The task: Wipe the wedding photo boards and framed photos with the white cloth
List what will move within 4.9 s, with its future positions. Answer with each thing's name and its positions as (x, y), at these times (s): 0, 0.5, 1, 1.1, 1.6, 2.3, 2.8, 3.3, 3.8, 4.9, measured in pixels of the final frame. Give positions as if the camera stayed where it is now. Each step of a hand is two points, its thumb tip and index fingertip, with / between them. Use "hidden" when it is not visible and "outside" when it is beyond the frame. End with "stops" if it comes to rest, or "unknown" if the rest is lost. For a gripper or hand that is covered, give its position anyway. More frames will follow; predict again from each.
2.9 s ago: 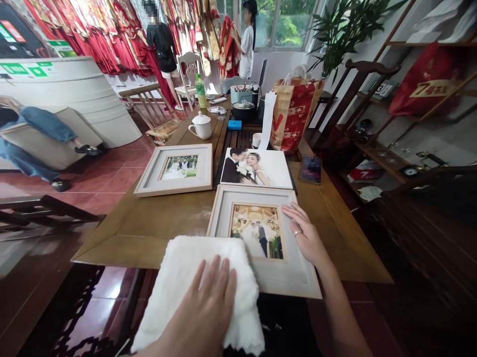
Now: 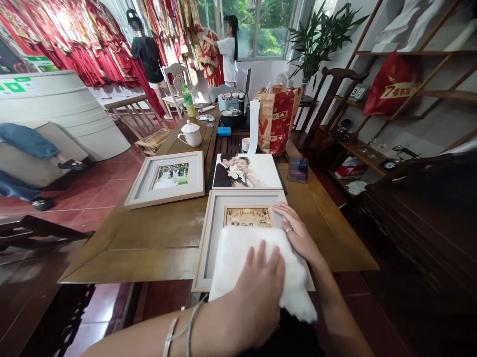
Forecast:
white cloth: (257, 270) (234, 227) (247, 242) (247, 275) (226, 205) (222, 260) (240, 246) (217, 218) (226, 303) (251, 257)
left hand: (278, 299)/(285, 260) (247, 241)/(256, 217) (265, 263)/(272, 236) (263, 294)/(273, 259) (234, 221)/(247, 198) (213, 274)/(238, 248) (249, 271)/(264, 243) (221, 241)/(237, 211) (226, 326)/(256, 285) (253, 278)/(272, 245)

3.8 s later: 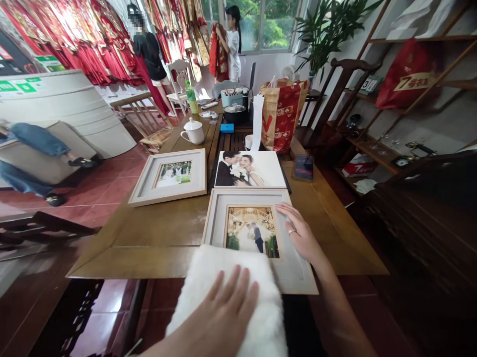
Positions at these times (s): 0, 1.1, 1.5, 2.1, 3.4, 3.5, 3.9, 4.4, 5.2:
white cloth: (227, 302) (253, 257) (251, 209) (230, 267) (257, 233) (258, 253) (252, 264) (246, 208) (236, 208)
left hand: (227, 325)/(258, 285) (255, 278)/(275, 245) (255, 223)/(268, 201) (237, 296)/(258, 259) (269, 261)/(279, 228) (273, 283)/(283, 244) (265, 291)/(277, 254) (258, 230)/(269, 206) (247, 222)/(255, 199)

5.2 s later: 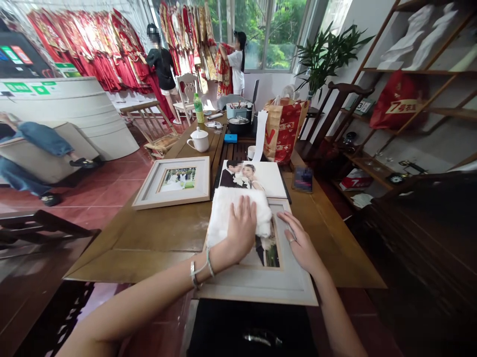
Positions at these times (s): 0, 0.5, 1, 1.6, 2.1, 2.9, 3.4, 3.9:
white cloth: (238, 215) (221, 299) (226, 208) (241, 250) (249, 272) (153, 234) (114, 259) (114, 259)
left hand: (247, 230)/(257, 207) (228, 322)/(249, 277) (222, 229)/(246, 204) (233, 278)/(265, 240) (243, 302)/(271, 263) (144, 263)/(159, 226) (170, 277)/(175, 248) (212, 252)/(209, 257)
right hand: (286, 229)/(277, 214) (286, 230)/(278, 215) (286, 230)/(278, 214) (287, 230)/(278, 215) (286, 230)/(278, 215) (286, 232)/(283, 213) (293, 233)/(299, 220) (294, 250)/(297, 239)

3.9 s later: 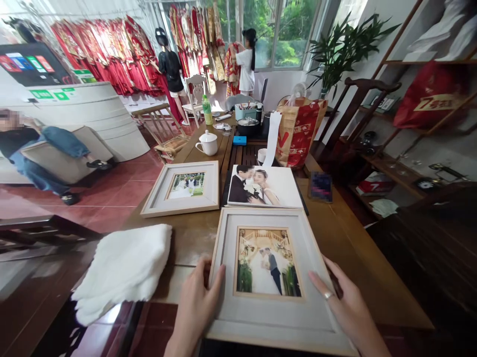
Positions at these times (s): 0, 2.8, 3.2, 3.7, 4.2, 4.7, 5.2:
framed wedding photo with golden backdrop: (267, 263) (202, 183) (205, 181) (209, 178) (200, 181) (188, 184) (188, 184)
framed wedding photo with green garden: (186, 185) (100, 176) (129, 186) (133, 195) (174, 220) (259, 259) (267, 259)
left hand: (222, 266)/(219, 271) (32, 222)/(35, 224) (76, 227)/(79, 227) (77, 236)/(83, 236) (124, 247)/(125, 254) (213, 274)/(205, 283) (216, 273)/(208, 286)
right hand: (313, 268)/(314, 253) (209, 180)/(210, 181) unknown

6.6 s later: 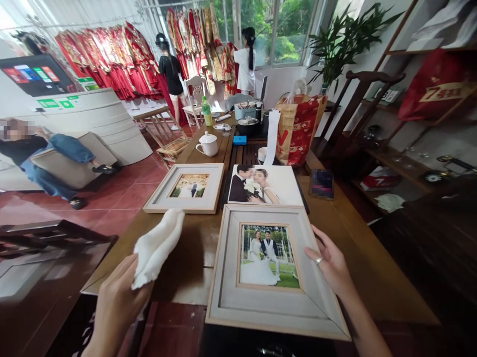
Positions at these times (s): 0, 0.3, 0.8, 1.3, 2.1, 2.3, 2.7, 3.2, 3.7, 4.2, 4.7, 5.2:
white cloth: (158, 246) (210, 227) (228, 230) (225, 284) (251, 289) (248, 252) (250, 263) (242, 238) (258, 296) (236, 243) (245, 266) (231, 266)
left hand: (148, 270)/(153, 261) (210, 253)/(229, 219) (226, 250)/(249, 219) (214, 318)/(252, 271) (236, 332)/(276, 277) (243, 279)/(268, 238) (247, 294)/(267, 250) (242, 258)/(258, 220) (245, 346)/(280, 279) (236, 264)/(253, 226) (234, 303)/(263, 245) (226, 300)/(254, 250)
right hand: (307, 244)/(309, 225) (305, 244)/(309, 224) (306, 245)/(310, 222) (306, 244)/(311, 222) (306, 246)/(298, 227) (305, 246)/(296, 227) (305, 247)/(293, 230) stops

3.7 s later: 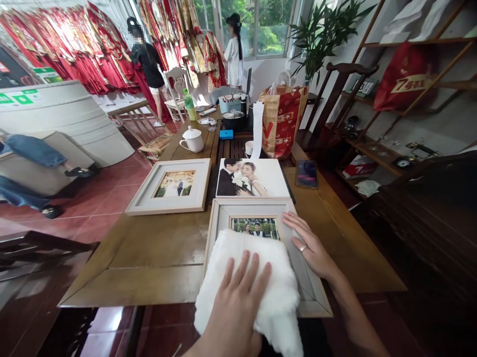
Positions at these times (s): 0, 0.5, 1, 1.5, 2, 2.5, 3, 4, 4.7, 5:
white cloth: (248, 288) (225, 238) (234, 258) (222, 260) (220, 234) (213, 311) (219, 220) (231, 219) (254, 209) (263, 268)
left hand: (239, 336)/(271, 268) (227, 259)/(242, 220) (226, 297)/(252, 238) (219, 295)/(245, 244) (218, 262)/(239, 218) outside/(244, 290) (225, 233)/(230, 201) (234, 237)/(247, 207) (257, 226)/(268, 200) (271, 303)/(284, 257)
right hand: (292, 235)/(281, 220) (291, 235)/(280, 220) (291, 236)/(280, 220) (292, 237)/(278, 220) (292, 238)/(282, 220) (292, 238)/(283, 220) (292, 235)/(280, 218) (289, 235)/(278, 216) (285, 231)/(282, 208) (288, 232)/(280, 212)

